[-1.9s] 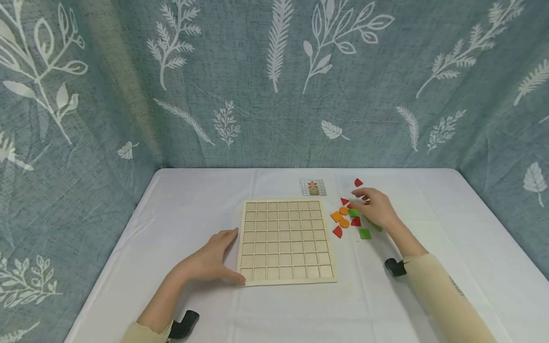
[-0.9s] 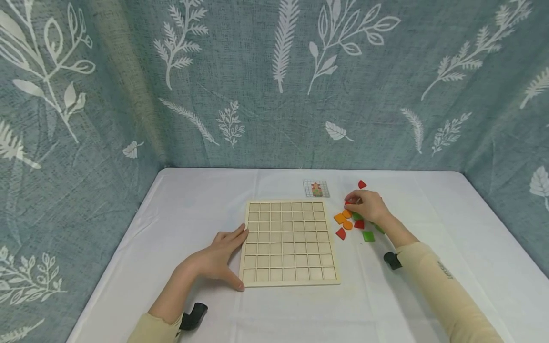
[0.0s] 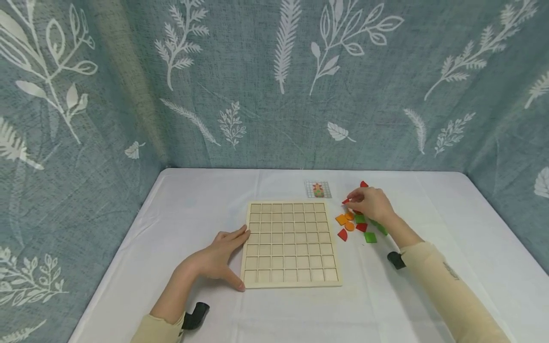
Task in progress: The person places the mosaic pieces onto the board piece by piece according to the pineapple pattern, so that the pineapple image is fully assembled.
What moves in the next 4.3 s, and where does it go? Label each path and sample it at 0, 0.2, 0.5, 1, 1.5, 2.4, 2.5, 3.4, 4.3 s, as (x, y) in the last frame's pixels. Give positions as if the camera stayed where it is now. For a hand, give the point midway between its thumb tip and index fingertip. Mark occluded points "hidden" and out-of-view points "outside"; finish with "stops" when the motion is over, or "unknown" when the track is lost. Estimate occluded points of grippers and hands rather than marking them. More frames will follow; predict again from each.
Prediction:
red triangle mosaic piece: (346, 202) (330, 202) (300, 210) (289, 216) stops
right hand: (333, 202) (318, 201) (290, 209) (277, 215) (277, 217) (324, 201) (331, 201) (331, 216) (331, 217)

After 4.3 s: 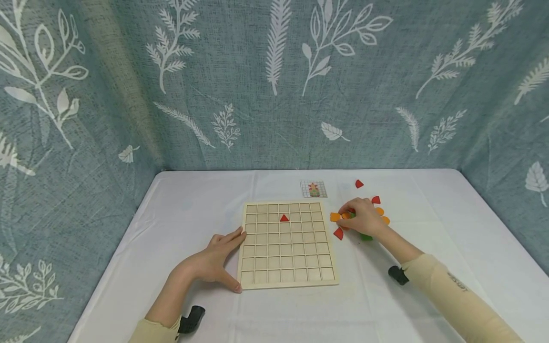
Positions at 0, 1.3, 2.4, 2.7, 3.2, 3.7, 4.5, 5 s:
orange square mosaic piece: (335, 217) (290, 222) (284, 227) stops
right hand: (326, 216) (281, 223) (280, 222) (297, 214) (331, 204) (348, 193) (361, 198) (363, 202)

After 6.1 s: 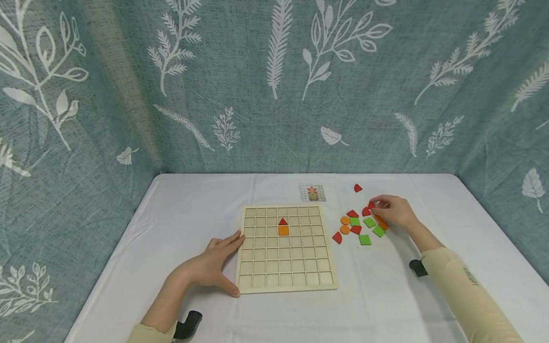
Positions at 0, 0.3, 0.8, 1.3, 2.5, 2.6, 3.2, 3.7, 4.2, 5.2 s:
red quarter-circle mosaic piece: (371, 205) (370, 205) (370, 205) (371, 208) (335, 213) (326, 217) (298, 229) (295, 229) stops
right hand: (357, 205) (356, 205) (355, 206) (357, 208) (322, 216) (315, 219) (287, 230) (284, 229) (284, 228) (343, 193)

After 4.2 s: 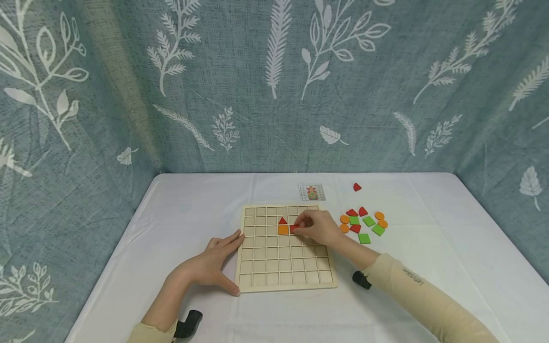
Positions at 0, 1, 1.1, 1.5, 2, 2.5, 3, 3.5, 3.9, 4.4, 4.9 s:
red quarter-circle mosaic piece: (357, 187) (357, 187) (357, 187) (357, 188) (356, 187) (351, 189) (319, 197) (285, 218) (273, 229) stops
right hand: (283, 227) (343, 192) (346, 191) (348, 190) (346, 191) (340, 191) (310, 199) (278, 219) (266, 228) (263, 230) (267, 223)

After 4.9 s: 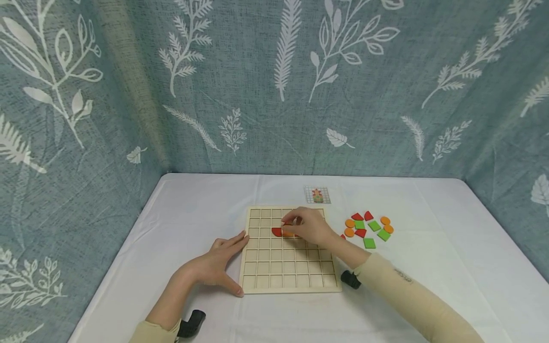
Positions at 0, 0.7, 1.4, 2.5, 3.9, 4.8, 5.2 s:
orange circle mosaic piece: (349, 232) (349, 232) (350, 232) (333, 229) (289, 243) stops
right hand: (272, 224) (319, 213) (341, 222) (322, 230) (295, 231) (347, 208) (357, 207)

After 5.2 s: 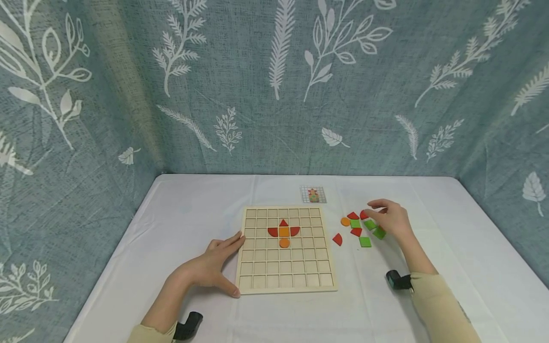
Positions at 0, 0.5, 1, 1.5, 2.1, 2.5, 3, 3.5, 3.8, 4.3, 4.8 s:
red quarter-circle mosaic piece: (357, 232) (357, 232) (357, 232) (357, 232) (356, 231) (356, 229) (353, 231) (349, 232) (348, 233) (348, 231) (303, 240)
right hand: (353, 206) (353, 208) (355, 210) (351, 215) (345, 231) (344, 230) (342, 231) (341, 235) (337, 231) (336, 231) (295, 239)

